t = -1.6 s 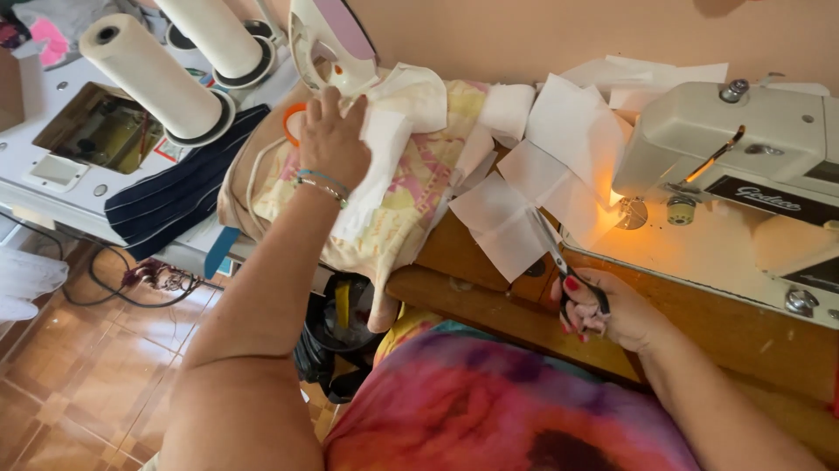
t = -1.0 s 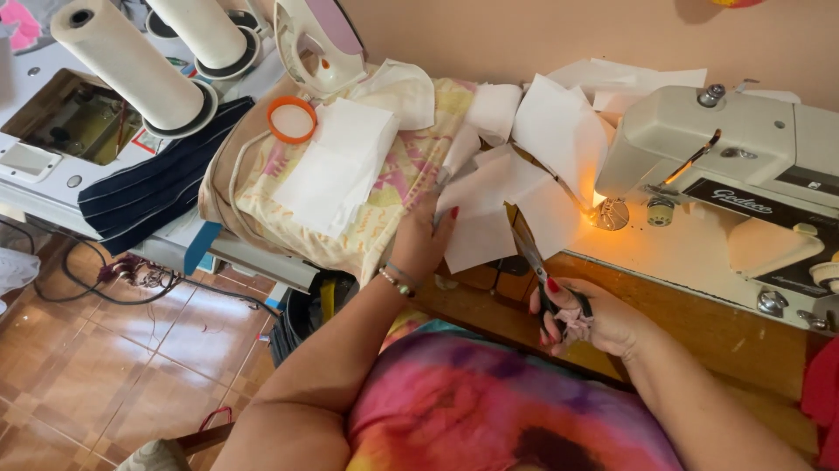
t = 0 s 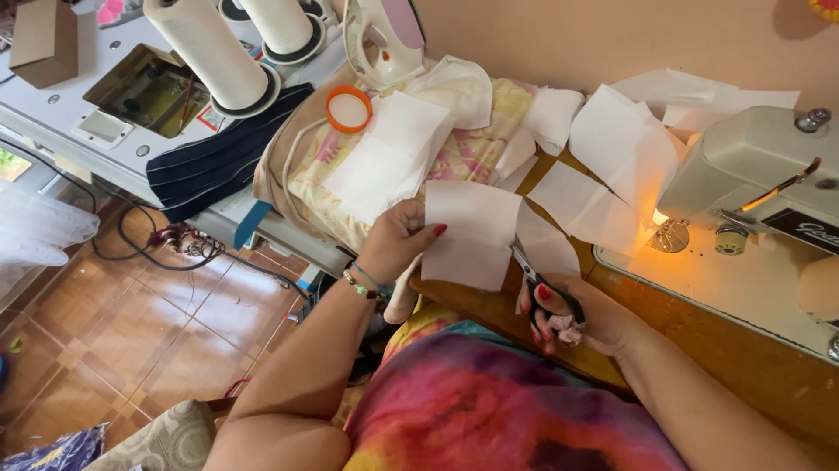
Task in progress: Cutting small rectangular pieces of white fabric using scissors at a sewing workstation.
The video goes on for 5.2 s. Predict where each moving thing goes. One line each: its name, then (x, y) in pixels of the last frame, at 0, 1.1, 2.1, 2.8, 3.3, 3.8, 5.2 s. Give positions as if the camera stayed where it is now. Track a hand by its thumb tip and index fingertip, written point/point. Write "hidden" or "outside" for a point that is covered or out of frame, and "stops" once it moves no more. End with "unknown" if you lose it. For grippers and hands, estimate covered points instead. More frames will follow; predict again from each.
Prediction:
black-handled scissors: (532, 277) (580, 317) (574, 304) (532, 267) (529, 281) (557, 320) (586, 282)
white fabric rectangle: (469, 235) (388, 156) (388, 156) (388, 156) (388, 156) hidden hidden
white fabric rectangle: (547, 246) (541, 265) (496, 250) (474, 252) (455, 249) (401, 159) (385, 157)
white fabric rectangle: (583, 207) (583, 207) (583, 207) (583, 207) (583, 207) (583, 207) (518, 240)
left hand: (446, 228)/(442, 224) (509, 234)/(476, 214) (474, 230)/(473, 217) (457, 226)/(439, 208) (455, 229)/(430, 195) (403, 132)/(378, 97) (506, 234)/(502, 231)
right hand: (529, 280)/(527, 306) (561, 326)/(566, 342) (564, 309)/(549, 322) (530, 276)/(527, 298) (518, 296)/(518, 310) (550, 340)/(535, 344) (585, 286)/(571, 309)

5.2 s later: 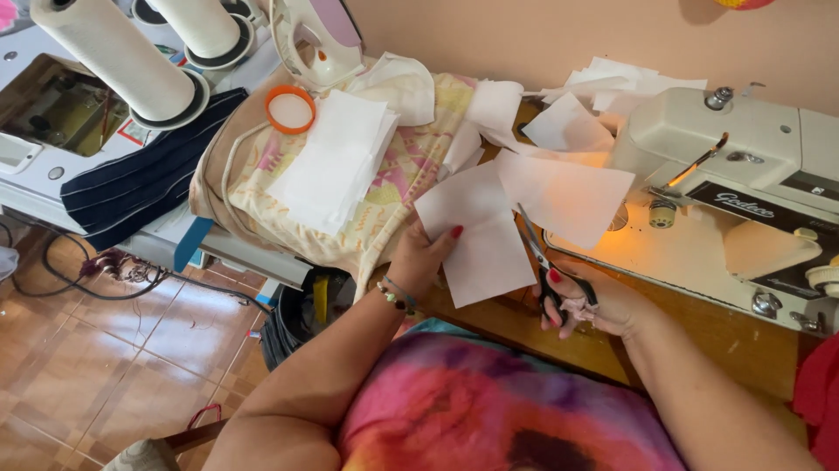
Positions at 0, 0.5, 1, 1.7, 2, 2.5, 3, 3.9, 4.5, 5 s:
black-handled scissors: (545, 266) (509, 247) (529, 278) (565, 274) (598, 290) (590, 289) (573, 289) (540, 257) (456, 203) (442, 204)
white fabric rectangle: (476, 233) (444, 245) (346, 151) (335, 154) (335, 154) (335, 154) (335, 154) hidden hidden hidden
white fabric rectangle: (564, 196) (564, 196) (564, 196) (571, 215) (590, 218) (576, 223) (413, 141) (368, 129) (348, 149) (342, 153)
left hand: (465, 227)/(462, 224) (441, 240)/(435, 239) (339, 121)/(316, 132) (518, 247)/(530, 207) (538, 241)/(541, 202) (510, 234)/(515, 225) (461, 172)/(443, 183) (391, 120)/(374, 133) (385, 171)/(385, 157) (372, 179)/(373, 165)
right hand: (545, 270)/(535, 293) (510, 255)/(509, 271) (525, 288)/(521, 307) (561, 285)/(548, 300) (596, 317)/(580, 321) (587, 316)/(571, 320) (573, 308)/(559, 318) (545, 267)/(526, 288) (468, 216)/(453, 217) (447, 231)/(437, 210)

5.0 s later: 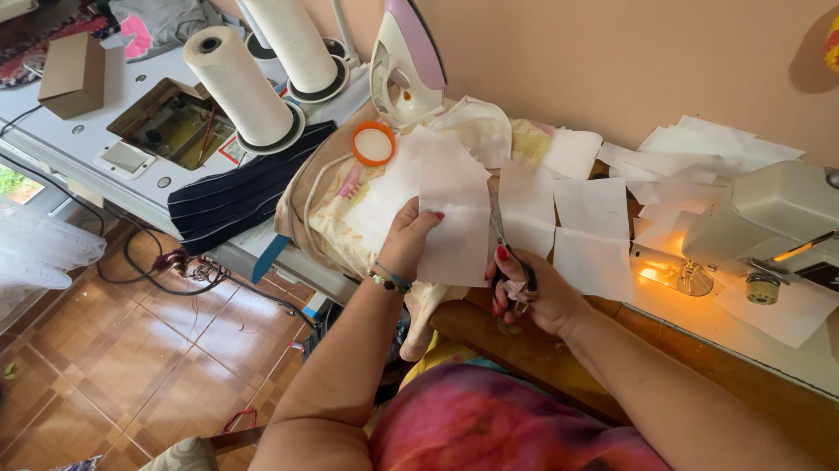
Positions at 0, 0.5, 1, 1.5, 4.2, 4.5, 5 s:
black-handled scissors: (502, 246) (525, 273) (572, 279) (567, 287) (675, 332) (585, 307) (555, 282)
white fabric rectangle: (454, 212) (421, 184) (427, 185) (430, 177) (405, 194) stops
white fabric rectangle: (527, 213) (527, 213) (527, 213) (527, 213) (527, 213) (522, 249) (515, 248)
left hand: (439, 217)/(441, 204) (427, 164)/(420, 140) (422, 190)/(406, 166) (429, 157)/(418, 151) (496, 196)/(476, 184) (523, 227)/(520, 192) (496, 239)/(501, 212)
right hand: (506, 274)/(495, 251) (512, 278)/(520, 302) (564, 289)/(557, 306) (553, 300)/(551, 314) (641, 372)/(635, 341) (588, 314)/(564, 334) (573, 281)/(537, 318)

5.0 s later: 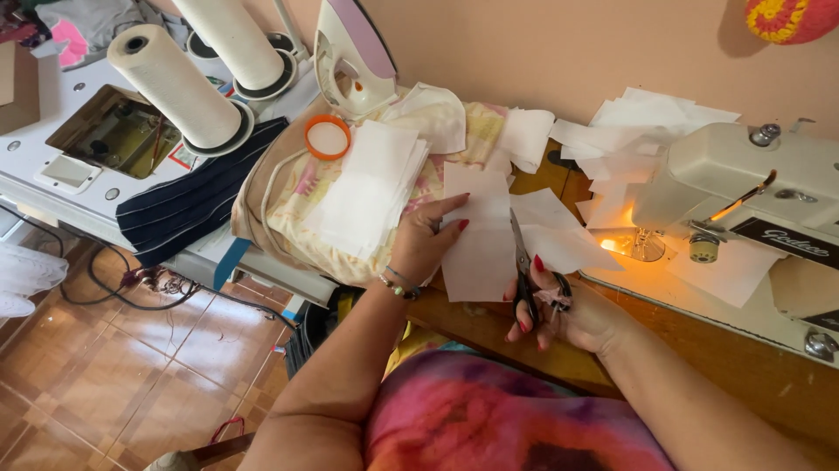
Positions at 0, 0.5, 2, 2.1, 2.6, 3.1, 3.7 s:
black-handled scissors: (522, 262) (515, 259) (558, 312) (551, 313) (580, 298) (571, 276) (584, 286)
white fabric rectangle: (477, 232) (464, 235) (369, 186) (369, 186) (369, 186) (369, 186) hidden
white fabric rectangle: (558, 233) (558, 233) (548, 244) (545, 244) (528, 238) (525, 238) (414, 157)
left hand: (459, 224)/(462, 196) (444, 235)/(441, 207) (536, 258)/(519, 205) (532, 256)/(518, 203) (498, 253)/(503, 221) (498, 251)/(499, 217) (366, 167)/(388, 129)
right hand: (538, 259)/(507, 299) (521, 263)/(499, 285) (579, 299)/(540, 331) (582, 304)/(543, 335) (599, 302)/(562, 329) (576, 254)/(557, 289) (582, 293)/(574, 315)

